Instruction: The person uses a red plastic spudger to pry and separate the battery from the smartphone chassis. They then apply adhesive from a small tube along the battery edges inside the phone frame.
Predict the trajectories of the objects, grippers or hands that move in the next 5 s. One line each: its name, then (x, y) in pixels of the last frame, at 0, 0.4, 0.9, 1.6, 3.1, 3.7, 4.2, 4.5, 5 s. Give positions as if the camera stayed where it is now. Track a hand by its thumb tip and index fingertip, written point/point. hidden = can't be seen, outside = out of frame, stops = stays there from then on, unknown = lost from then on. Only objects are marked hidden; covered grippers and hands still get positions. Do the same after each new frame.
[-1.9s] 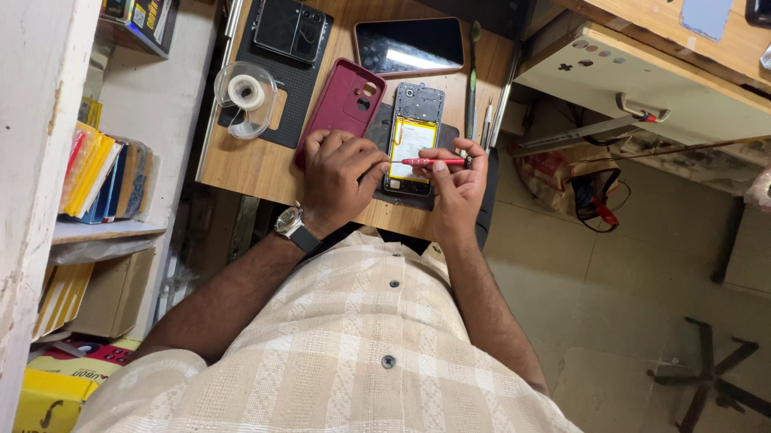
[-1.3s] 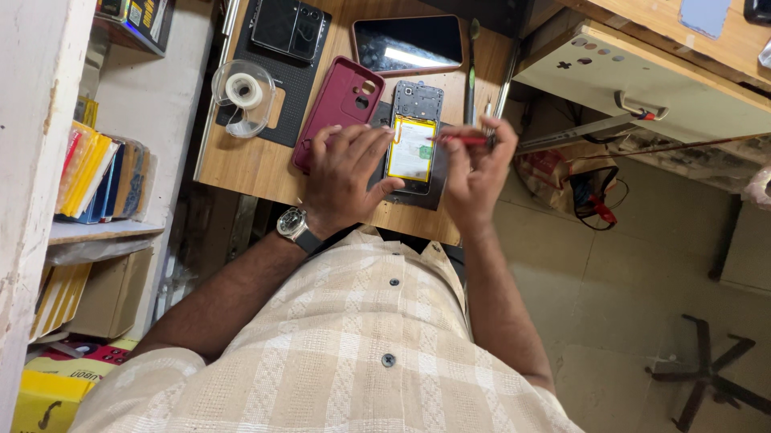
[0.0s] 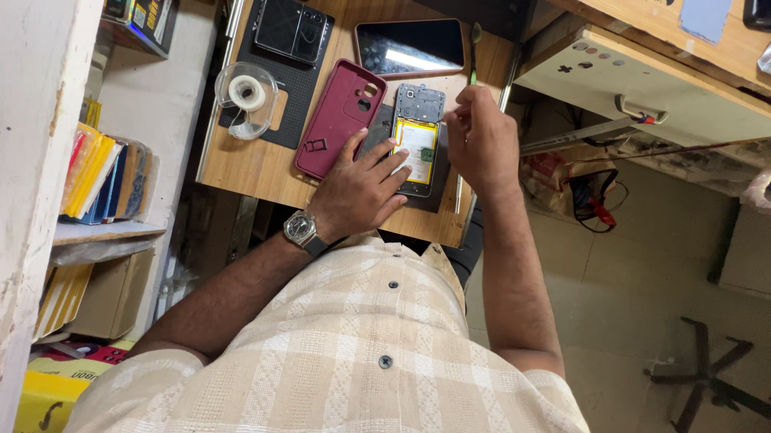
red precision screwdriver: (455, 115) (457, 114) (463, 115) (462, 109) (450, 148) (452, 159) (450, 188) stops
left hand: (405, 203)/(405, 171) (403, 202)/(404, 171) (352, 163)/(351, 131) (364, 154)/(367, 156) (392, 144)/(395, 145) (399, 155)/(396, 155) (400, 199)/(406, 177) stops
right hand: (448, 112)/(461, 101) (447, 114)/(465, 100) (454, 114)/(465, 93) (443, 118)/(458, 91) (439, 149)/(470, 121) (439, 162)/(472, 135) (444, 193)/(446, 167) (441, 192)/(443, 167) (429, 191)/(439, 176)

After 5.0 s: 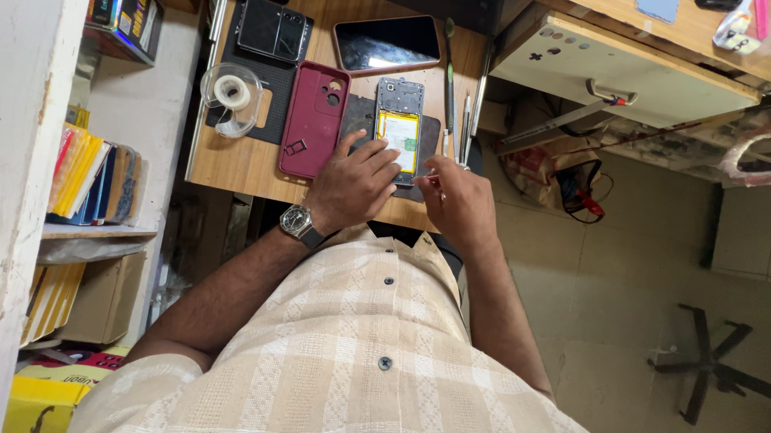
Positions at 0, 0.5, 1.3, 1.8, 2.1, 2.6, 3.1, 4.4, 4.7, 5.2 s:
red precision screwdriver: (435, 179) (434, 181) (433, 176) (434, 177) (441, 173) (439, 170) (435, 170) (417, 174) stops
left hand: (392, 189)/(396, 169) (396, 186)/(399, 165) (359, 146)/(361, 146) (355, 144)/(355, 144) (384, 152)/(378, 149) (385, 157)/(394, 158) (391, 159)/(395, 161) (377, 181)/(397, 158) (369, 170)/(388, 144) (357, 162)/(354, 161)
right hand: (418, 180)/(428, 164) (421, 180)/(430, 166) (422, 185)/(429, 165) (422, 183)/(430, 166) (426, 172)/(440, 154) (429, 173)/(455, 154) (425, 173)/(446, 155) (407, 181)/(412, 157) (403, 180)/(413, 157) (407, 180)/(412, 164)

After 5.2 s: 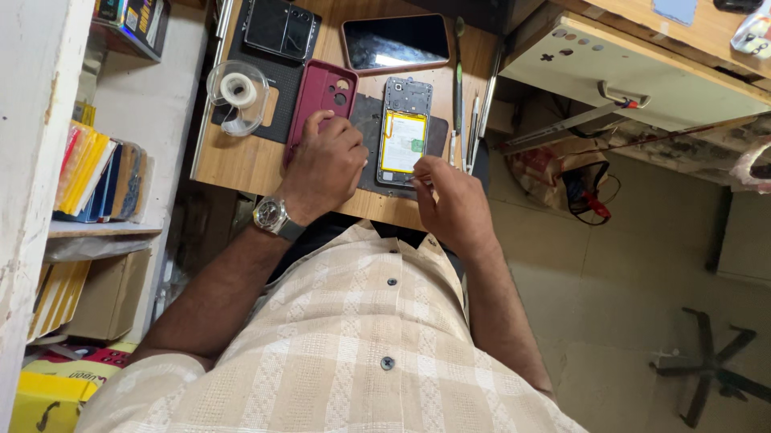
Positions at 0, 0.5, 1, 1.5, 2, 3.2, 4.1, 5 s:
red precision screwdriver: (425, 178) (424, 177) (423, 177) (424, 175) (440, 169) (426, 175) (410, 179) (409, 175)
left hand: (362, 163)/(359, 162) (361, 150)/(356, 155) (380, 163)/(378, 161) (384, 175)/(383, 172) (384, 172)/(378, 175) (377, 180)/(372, 135) (371, 173)/(364, 140) (360, 152)/(362, 153)
right hand: (413, 182)/(418, 165) (412, 182)/(421, 165) (410, 184)/(421, 162) (411, 182)/(420, 161) (427, 172)/(452, 144) (418, 179)/(421, 151) (404, 181)/(401, 156) (401, 181)/(409, 165)

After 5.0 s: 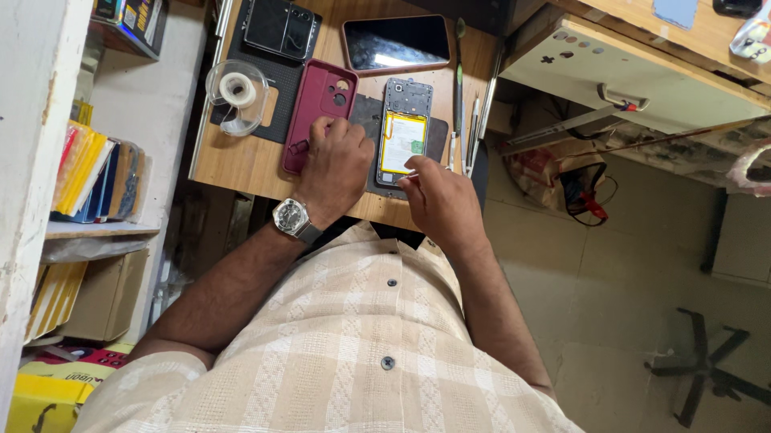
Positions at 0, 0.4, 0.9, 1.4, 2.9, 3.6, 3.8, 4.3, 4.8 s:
red precision screwdriver: (411, 176) (412, 176) (437, 171) (436, 174) (438, 177) (468, 104) (459, 106) (455, 105) (453, 102)
opened smartphone with yellow-edged battery: (404, 133) (404, 133) (404, 133) (404, 133) (404, 133) (406, 152) stops
left hand: (361, 152)/(363, 153) (368, 144)/(363, 148) (383, 160)/(380, 167) (381, 155)/(382, 166) (392, 165)/(388, 167) (406, 215)/(401, 172) stops
right hand: (402, 181)/(411, 166) (401, 181)/(409, 166) (424, 171)/(451, 147) (424, 174)/(454, 154) (422, 178)/(453, 156) (462, 106)/(481, 69) (452, 109)/(467, 72) (450, 108)/(461, 71) (443, 108)/(456, 83)

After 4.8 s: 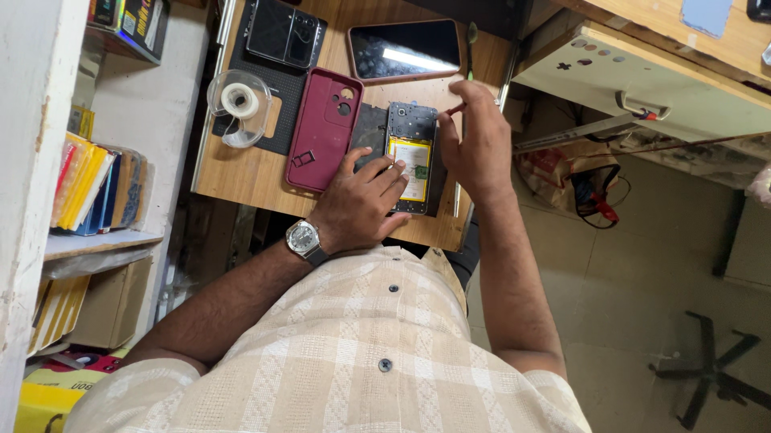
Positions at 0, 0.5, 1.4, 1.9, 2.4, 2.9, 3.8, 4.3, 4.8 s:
red precision screwdriver: (455, 109) (452, 112) (454, 109) (454, 107) (436, 154) (431, 155) (427, 107) (423, 104) (420, 103)
left hand: (409, 222)/(402, 179) (409, 222)/(403, 180) (379, 160)/(378, 161) (377, 150)/(377, 154) (381, 147)/(380, 149) (378, 148)/(379, 150) (414, 178)/(399, 131) stops
right hand: (446, 116)/(458, 91) (445, 112)/(455, 88) (442, 111)/(453, 88) (443, 114)/(454, 87) (425, 154)/(458, 132) (420, 158)/(451, 133) (425, 115)/(427, 79) (419, 107)/(418, 81) (412, 105)/(425, 88)

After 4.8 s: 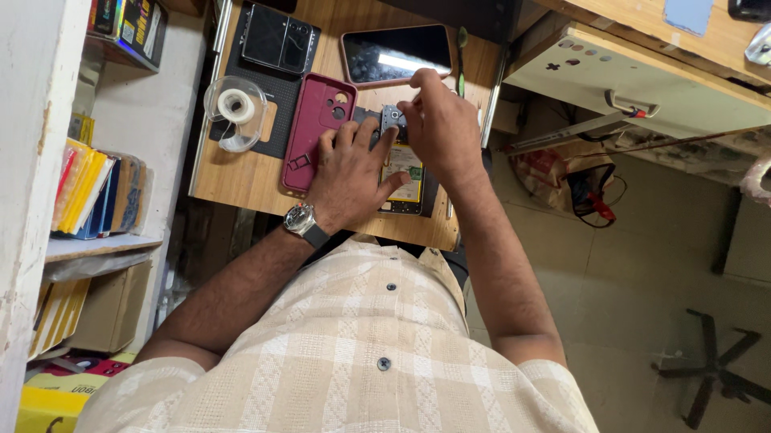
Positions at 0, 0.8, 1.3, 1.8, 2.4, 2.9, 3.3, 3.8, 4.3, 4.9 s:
red precision screwdriver: (413, 103) (411, 103) (427, 118) (443, 133) stops
opened smartphone with yellow-edged battery: (402, 159) (400, 160) (400, 160) (398, 160) (413, 156) (420, 175) (411, 191) (406, 185) (413, 183) (413, 186)
small black SIM tray: (299, 161) (299, 161) hidden hidden hidden hidden hidden hidden hidden (381, 144)
left hand: (410, 180)/(393, 131) (293, 131)/(300, 121) (310, 160)/(303, 155) (341, 151)/(339, 150) (276, 124)/(273, 112) (343, 145)/(337, 144) (378, 148)/(373, 150) (369, 145)/(363, 149) (368, 148)/(365, 142) (375, 159)/(373, 153)
right hand: (406, 106)/(417, 89) (406, 107)/(409, 81) (404, 111)/(410, 94) (372, 182)/(415, 151) (402, 177)/(427, 145) (435, 180)/(411, 174) (420, 200)/(402, 195) (403, 199)/(396, 181) (415, 196)/(399, 181) (418, 197)/(401, 185)

